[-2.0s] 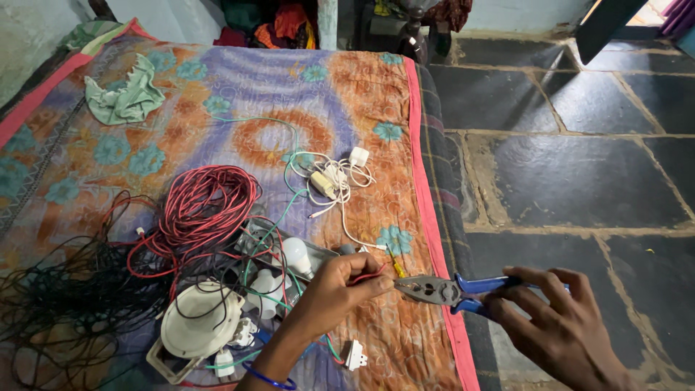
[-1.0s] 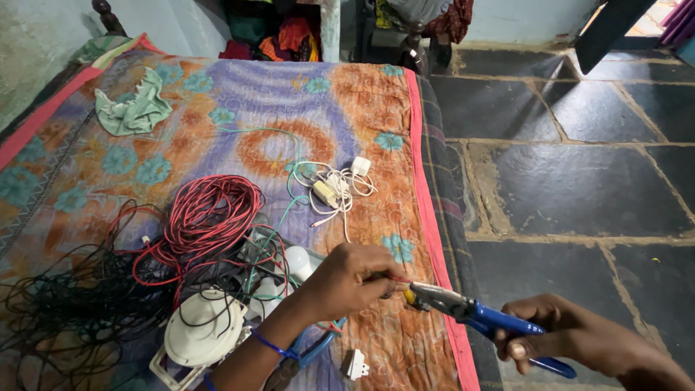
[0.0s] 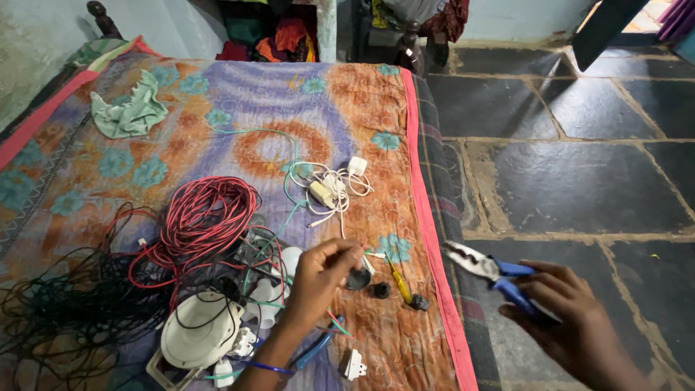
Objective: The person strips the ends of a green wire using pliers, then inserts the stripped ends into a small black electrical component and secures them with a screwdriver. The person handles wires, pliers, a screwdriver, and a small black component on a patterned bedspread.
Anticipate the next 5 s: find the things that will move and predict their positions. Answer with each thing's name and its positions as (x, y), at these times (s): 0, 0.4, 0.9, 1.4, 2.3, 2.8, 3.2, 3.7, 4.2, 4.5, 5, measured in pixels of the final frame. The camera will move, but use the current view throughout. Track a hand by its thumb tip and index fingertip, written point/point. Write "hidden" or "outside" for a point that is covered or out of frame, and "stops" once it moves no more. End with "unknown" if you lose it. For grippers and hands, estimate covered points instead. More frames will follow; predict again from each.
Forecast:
blue-handled wire stripping pliers: (497, 276) (467, 281) (457, 292) (461, 301) (467, 314) (470, 322) (467, 321) (546, 264) (450, 272) (452, 278) (455, 291)
green and red wire pair: (345, 261) (365, 276) (371, 292) (374, 294) (390, 298) (393, 307) (392, 307) (306, 267) (356, 270) (364, 280) (362, 297)
left hand: (358, 251)/(365, 250) (381, 280)/(383, 278) (386, 298)/(391, 293) (386, 306)/(392, 292) (387, 313)/(391, 297) (391, 317)/(389, 308) (389, 318)/(384, 312) (316, 267)/(318, 260) (368, 276)/(370, 275) (377, 288)/(380, 286) (375, 306)/(386, 299)
right hand: (505, 316)/(509, 294) (483, 309)/(487, 292) (489, 314)/(486, 297) (497, 320)/(488, 306) (499, 348)/(490, 334) (503, 354)/(504, 354) (501, 350)/(505, 356) (557, 308)/(542, 282) (475, 299)/(473, 278) (484, 296)/(482, 284) (493, 299)/(488, 287)

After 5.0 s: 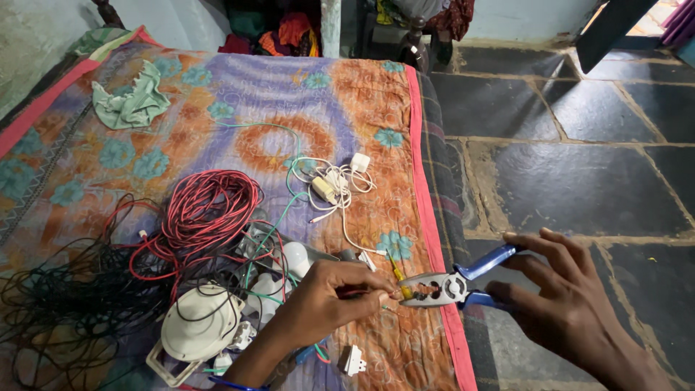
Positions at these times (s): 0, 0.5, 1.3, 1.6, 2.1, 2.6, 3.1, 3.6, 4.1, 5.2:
blue-handled wire stripping pliers: (460, 288) (458, 295) (465, 306) (469, 312) (483, 321) (468, 323) (409, 357) (442, 369) stops
green and red wire pair: (367, 292) (374, 297) (380, 301) (393, 300) (414, 311) (357, 263) (398, 309) (423, 304) (435, 307) (444, 315)
left hand: (380, 301)/(391, 295) (385, 309)/(392, 305) (385, 311)/(391, 299) (392, 315)/(390, 304) (412, 320)/(407, 315) (365, 264)/(365, 267) (406, 299)/(409, 299) (428, 306)/(431, 305) (440, 313)/(436, 307) (443, 319)/(441, 318)
right hand: (498, 297)/(494, 285) (497, 306)/(490, 291) (502, 328)/(495, 312) (511, 346)/(504, 336) (524, 349)/(524, 353) (507, 356)/(497, 346) (424, 384)/(430, 370) (442, 306)/(433, 300) (451, 302)/(449, 298) (465, 321)/(458, 315)

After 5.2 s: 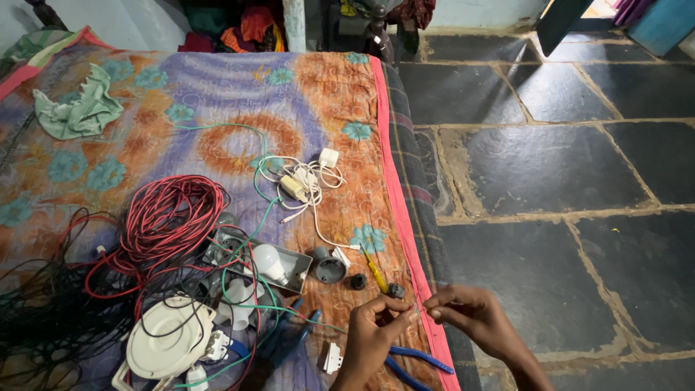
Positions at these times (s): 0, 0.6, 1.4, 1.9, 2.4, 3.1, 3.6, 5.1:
green and red wire pair: (413, 308) (418, 305) (415, 298) (404, 329) (408, 314) (408, 313) (410, 320) (410, 320)
left hand: (412, 313)/(410, 312) (418, 311)/(415, 308) (412, 303)/(410, 299) (397, 322)/(402, 323) (403, 311)/(403, 317) (394, 299)/(391, 289) (394, 300)/(395, 282) (400, 306)/(395, 292)
right hand: (434, 313)/(427, 307) (440, 303)/(439, 305) (426, 288)/(420, 296) (409, 333)/(406, 326) (413, 315)/(411, 312) (414, 310)/(412, 308) (414, 315)/(413, 315) (413, 309)/(411, 312)

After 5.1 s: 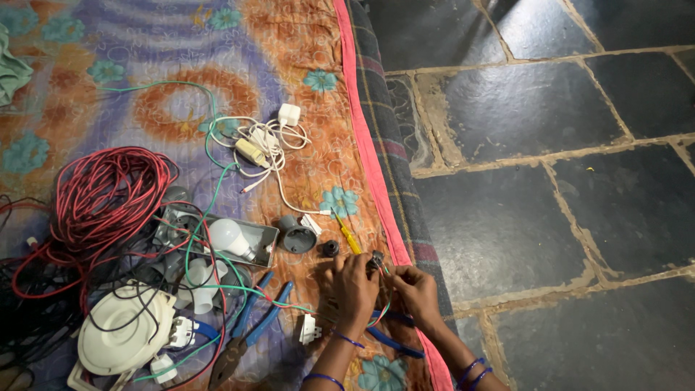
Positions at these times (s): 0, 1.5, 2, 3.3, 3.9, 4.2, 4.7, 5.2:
green and red wire pair: (387, 285) (384, 280) (384, 289) (381, 291) (378, 298) (377, 298) (380, 295) (377, 291)
left hand: (376, 272)/(369, 259) (381, 269)/(374, 276) (383, 272)/(381, 272) (378, 271)/(376, 268) (373, 274)/(369, 269) (373, 274)/(376, 274) stops
right hand: (390, 273)/(388, 276) (390, 272)/(386, 263) (389, 267)/(386, 260) (387, 260)/(389, 256) (382, 271)/(383, 259) (382, 273)/(383, 260) (382, 270)/(383, 258) (428, 289)/(429, 271)

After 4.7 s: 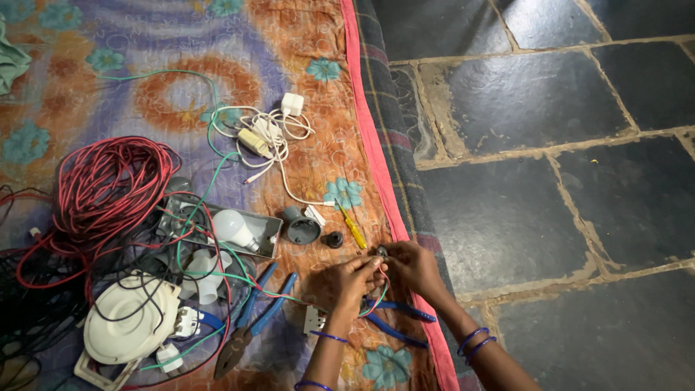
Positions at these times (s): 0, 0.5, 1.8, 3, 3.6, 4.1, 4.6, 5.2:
green and red wire pair: (384, 282) (382, 278) (385, 279) (384, 279) (380, 280) (328, 293) (266, 319) (234, 310)
small black socket insert with terminals: (381, 252) (377, 250) (381, 252) (381, 254) (379, 257) (333, 261) (260, 283) (224, 296)
left hand: (377, 261)/(380, 259) (374, 258)/(379, 259) (380, 260)/(377, 260) (381, 259)/(378, 259) (373, 262)/(369, 249) (322, 274)/(324, 257) (243, 308)/(247, 264) (221, 328)/(209, 280)
right hand: (387, 258)/(388, 246) (434, 277)/(434, 259) (392, 258)/(389, 243) (387, 260)/(382, 245) (389, 263)/(385, 248) (326, 292)/(326, 251) (263, 305)/(264, 257) (247, 309)/(244, 301)

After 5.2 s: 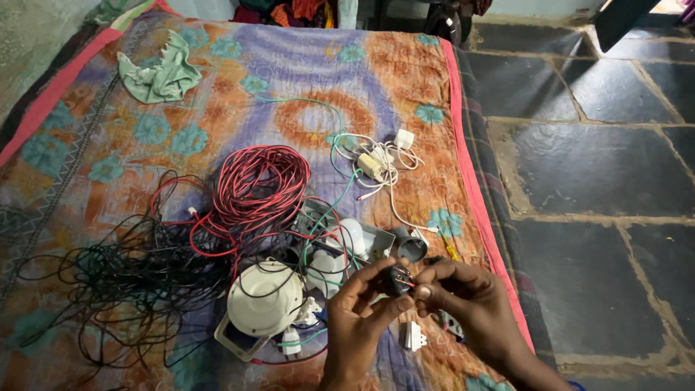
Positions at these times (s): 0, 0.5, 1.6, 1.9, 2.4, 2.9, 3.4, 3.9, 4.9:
small black socket insert with terminals: (395, 279) (393, 292) (393, 289) (395, 291) stops
left hand: (408, 302)/(392, 262) (412, 311)/(385, 277) (400, 306)/(382, 275) (399, 308)/(384, 280) (399, 308)/(384, 280) (398, 309)/(383, 281) (400, 312)/(386, 284) (400, 308)/(384, 282) (404, 312)/(379, 282)
right hand: (427, 291)/(421, 285) (419, 301)/(422, 292) (422, 302)/(420, 294) (420, 301)/(419, 293) (421, 300)/(421, 292) (423, 304)/(424, 295) (420, 305)/(419, 297) (422, 311)/(413, 294) (430, 300)/(439, 295)

